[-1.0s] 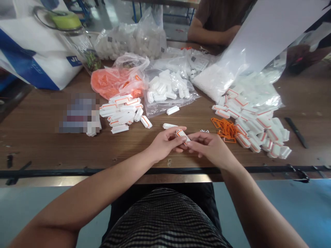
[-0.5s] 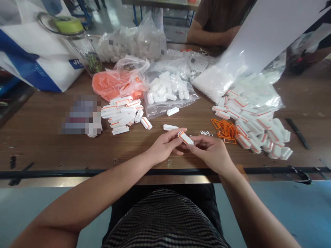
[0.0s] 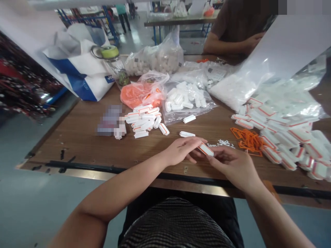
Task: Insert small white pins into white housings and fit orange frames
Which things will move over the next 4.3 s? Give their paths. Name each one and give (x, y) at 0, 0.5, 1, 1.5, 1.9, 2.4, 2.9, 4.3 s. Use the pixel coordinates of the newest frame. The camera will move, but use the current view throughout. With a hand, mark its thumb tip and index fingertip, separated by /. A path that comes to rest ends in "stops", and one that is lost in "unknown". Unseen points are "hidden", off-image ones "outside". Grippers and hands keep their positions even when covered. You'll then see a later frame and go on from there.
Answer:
white housing with orange frame: (205, 149) (135, 117) (142, 121) stops
white plastic housing: (189, 118) (189, 118) (190, 118) (207, 138) (193, 157) (193, 163) stops
left hand: (203, 144)/(209, 145) (143, 116)/(141, 113) (149, 119)/(149, 118) (187, 148)/(183, 139) (194, 162)/(197, 151) (192, 165)/(193, 159) (184, 164)/(188, 165) (185, 166)/(186, 164)
right hand: (206, 156)/(204, 151) (239, 160)/(236, 158) (198, 120)/(191, 116) (206, 142)/(207, 143) (201, 168)/(198, 161) (235, 142)/(233, 146) (235, 142)/(231, 145) (217, 145)/(217, 149)

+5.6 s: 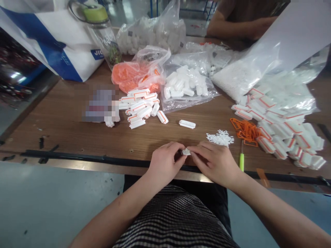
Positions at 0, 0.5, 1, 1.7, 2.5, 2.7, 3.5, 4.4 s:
right hand: (193, 152)/(187, 153) (218, 132)/(216, 136) (232, 128)/(229, 129) (221, 132)/(221, 135) (187, 150)/(189, 154) (187, 150)/(189, 156) (209, 130)/(207, 133) (210, 130)/(209, 132)

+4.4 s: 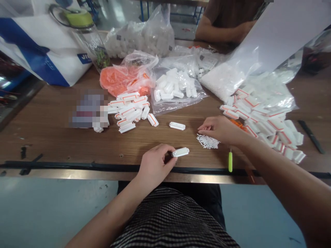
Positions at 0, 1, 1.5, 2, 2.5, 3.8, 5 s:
right hand: (199, 131)/(199, 133) (178, 154)/(179, 158) (210, 130)/(208, 132) (214, 127)/(211, 128) (215, 126)/(215, 129) (218, 129)/(217, 132) (179, 150)/(179, 155)

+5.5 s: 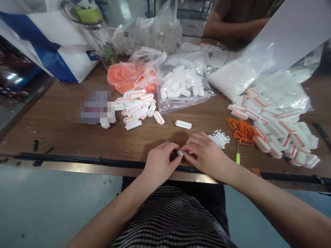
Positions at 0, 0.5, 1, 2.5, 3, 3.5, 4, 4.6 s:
right hand: (183, 149)/(185, 155) (186, 149)/(184, 152) (184, 153)/(183, 153) (187, 149)/(189, 156) (183, 151)/(188, 157) (187, 153)/(186, 156) (184, 156)/(185, 159) (222, 126)/(221, 130)

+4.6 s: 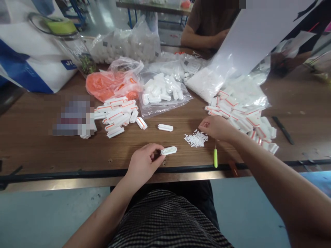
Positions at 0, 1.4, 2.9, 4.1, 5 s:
right hand: (201, 127)/(201, 130) (168, 149)/(169, 154) (202, 127)/(203, 130) (167, 151)/(168, 154) (171, 152)/(166, 155)

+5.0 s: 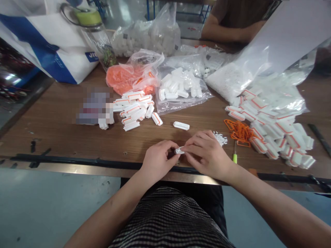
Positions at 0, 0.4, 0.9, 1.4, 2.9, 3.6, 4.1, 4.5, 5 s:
right hand: (187, 150)/(182, 153) (197, 141)/(192, 143) (216, 130)/(215, 134) (188, 145)/(190, 150) (214, 130)/(212, 133) (217, 127)/(221, 132) unknown

